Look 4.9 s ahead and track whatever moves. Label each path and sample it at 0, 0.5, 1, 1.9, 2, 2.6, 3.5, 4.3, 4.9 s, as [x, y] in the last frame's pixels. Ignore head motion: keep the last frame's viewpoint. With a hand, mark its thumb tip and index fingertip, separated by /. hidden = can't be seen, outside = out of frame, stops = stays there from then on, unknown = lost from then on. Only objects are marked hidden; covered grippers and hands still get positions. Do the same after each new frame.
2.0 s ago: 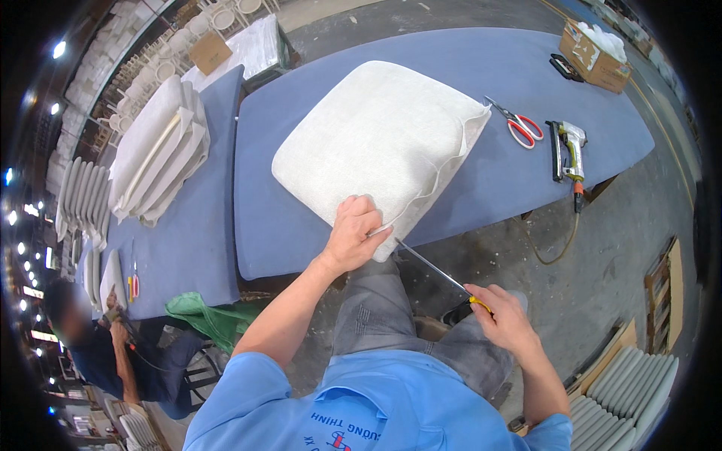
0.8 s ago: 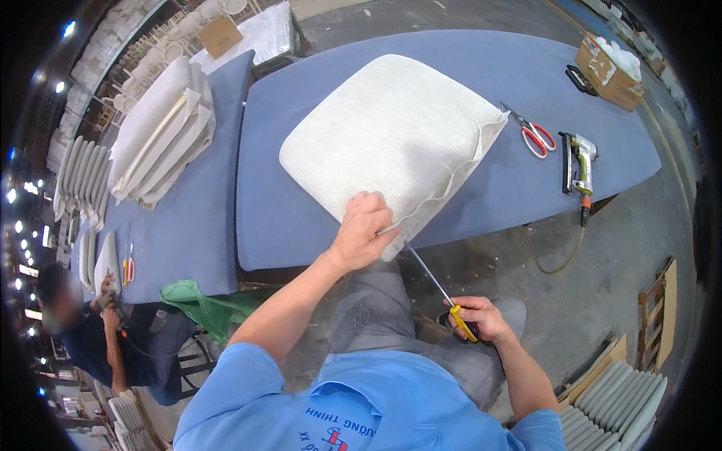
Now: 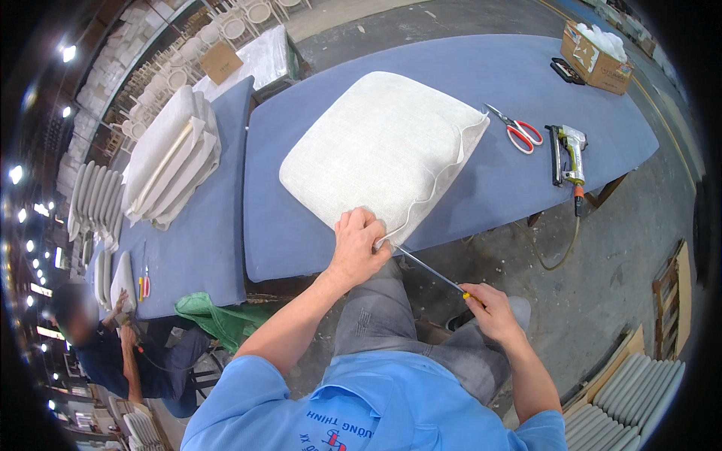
long screwdriver with yellow handle: [455, 286] [452, 283] [445, 286] [436, 299] [438, 300] [467, 308] [451, 296] [463, 281] [465, 273]
right hand: [469, 299]/[462, 287] [467, 296]/[460, 283] [457, 297]/[450, 289] [441, 304]/[441, 312] [440, 304]/[440, 313] [463, 314]/[457, 325] [459, 325]/[458, 296] [484, 304]/[473, 281] [494, 299]/[471, 270]

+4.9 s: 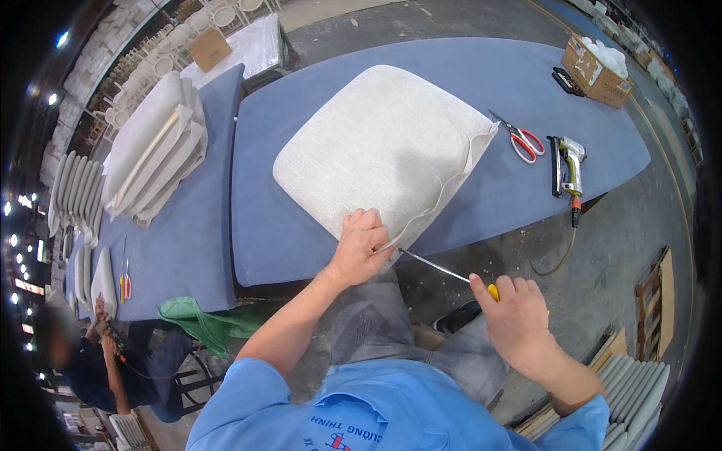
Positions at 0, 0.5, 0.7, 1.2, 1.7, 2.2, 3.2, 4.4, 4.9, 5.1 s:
white fabric-covered seat cushion: [382, 156] [384, 155] [384, 156] [384, 156] [385, 156] [387, 152] [389, 152] [394, 153] [411, 128] [377, 72]
long screwdriver with yellow handle: [468, 281] [444, 291] [454, 288] [453, 283] [447, 284] [452, 285] [437, 291] [467, 312] [468, 302] [475, 293]
right hand: [496, 307]/[474, 278] [451, 313]/[448, 290] [466, 309]/[462, 287] [466, 302]/[459, 280] [454, 304]/[449, 284] [462, 302]/[456, 283] [447, 310]/[436, 293] [472, 305]/[460, 299] [462, 301]/[460, 304] [467, 294]/[465, 295]

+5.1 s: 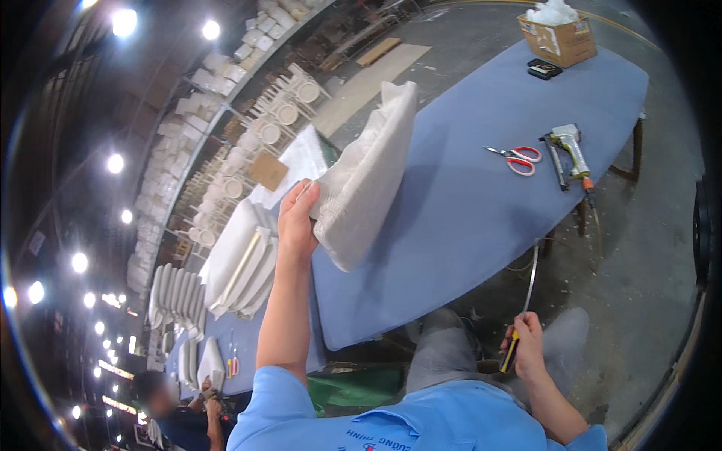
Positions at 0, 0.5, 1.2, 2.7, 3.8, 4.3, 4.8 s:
white fabric-covered seat cushion: [363, 180] [394, 182] [429, 232] stops
long screwdriver with yellow handle: [525, 313] [520, 307] [524, 312] [512, 316] [514, 324] stops
left hand: [314, 186]/[322, 185] [360, 210]/[360, 224] [446, 294]/[437, 294] [454, 298]/[442, 300] [450, 299]/[445, 296] [448, 299]/[441, 298] [450, 297]/[438, 299]
right hand: [517, 317]/[515, 318] [509, 317]/[511, 315] [533, 334]/[530, 311] [540, 334]/[527, 314] [533, 340]/[523, 324] [527, 337]/[517, 323] [523, 339]/[517, 329]

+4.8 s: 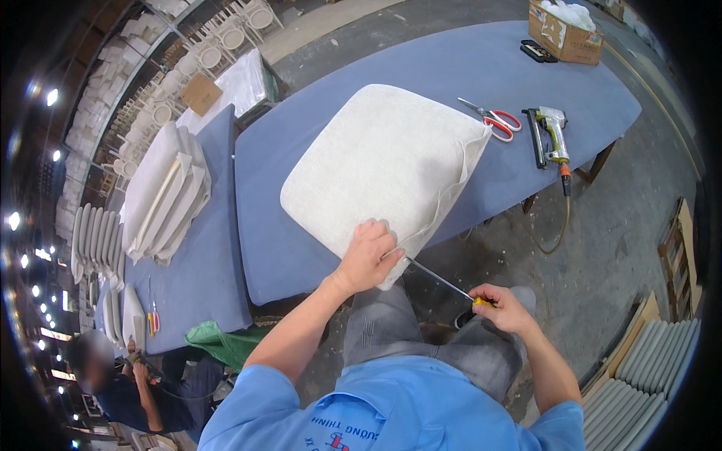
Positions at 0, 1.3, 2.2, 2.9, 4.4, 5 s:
white fabric-covered seat cushion: [384, 175] [385, 174] [383, 173] [389, 172] [293, 118] [289, 107]
long screwdriver with yellow handle: [461, 292] [439, 322] [459, 302] [477, 297] [476, 131] [476, 131]
left hand: [400, 253]/[387, 253] [400, 246]/[385, 246] [408, 240]/[393, 240] [388, 237]/[376, 237] [216, 138]/[241, 126] [251, 135]/[268, 117]
right hand: [472, 308]/[466, 297] [439, 324]/[436, 329] [459, 285]/[452, 287] [458, 313]/[464, 293] [323, 145]/[330, 130] [313, 119]/[321, 89]

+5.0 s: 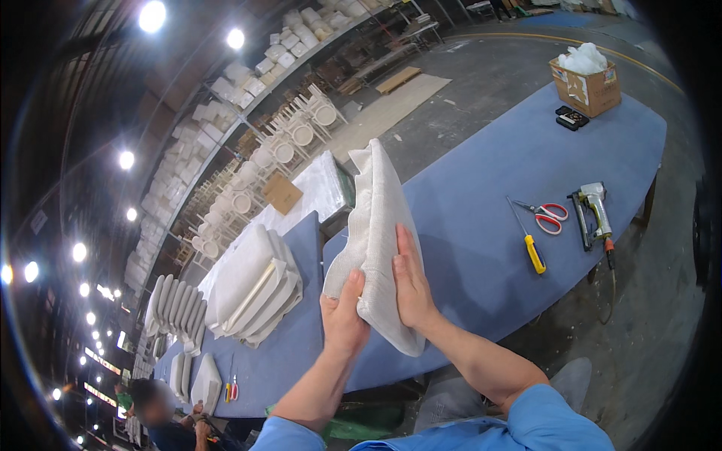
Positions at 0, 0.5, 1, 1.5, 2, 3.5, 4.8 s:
white fabric-covered seat cushion: [378, 246] [374, 254] [374, 261] [377, 262] [383, 259] [457, 286] [446, 294]
long screwdriver with yellow handle: [528, 237] [528, 237] [528, 237] [528, 237] [528, 237] [541, 239] [531, 378]
left hand: [353, 272]/[363, 255] [352, 295]/[360, 278] [362, 301]/[337, 268] [367, 307]/[330, 261] [398, 316]/[342, 271] [484, 337]/[470, 340] [471, 350]/[461, 357]
right hand: [398, 255]/[400, 225] [372, 259]/[350, 245] [335, 236]/[346, 247] [329, 248]/[345, 255] [359, 223]/[366, 231] [541, 267]/[551, 259] [558, 401]/[559, 386]

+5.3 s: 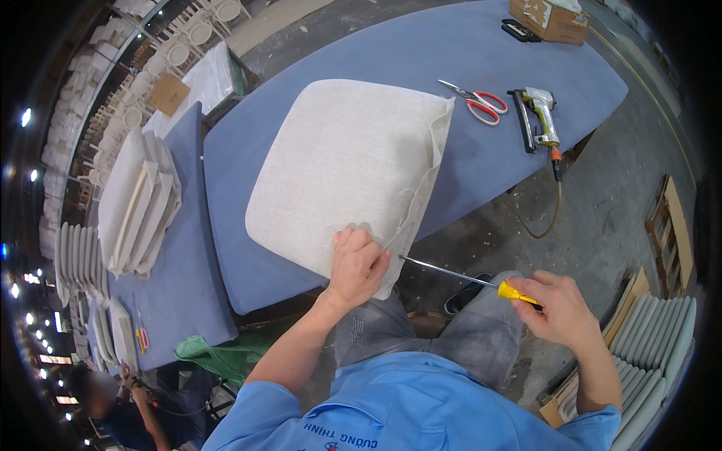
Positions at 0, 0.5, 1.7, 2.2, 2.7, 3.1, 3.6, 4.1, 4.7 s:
long screwdriver with yellow handle: [483, 282] [484, 281] [470, 284] [462, 283] [459, 283] [459, 277] [437, 324] [452, 309] [461, 306]
right hand: [518, 307]/[512, 285] [520, 308]/[513, 276] [498, 302]/[492, 285] [486, 285]/[473, 292] [481, 285]/[469, 289] [480, 288]/[484, 281] [452, 331]/[438, 346] [461, 320]/[441, 329] [467, 333]/[467, 322]

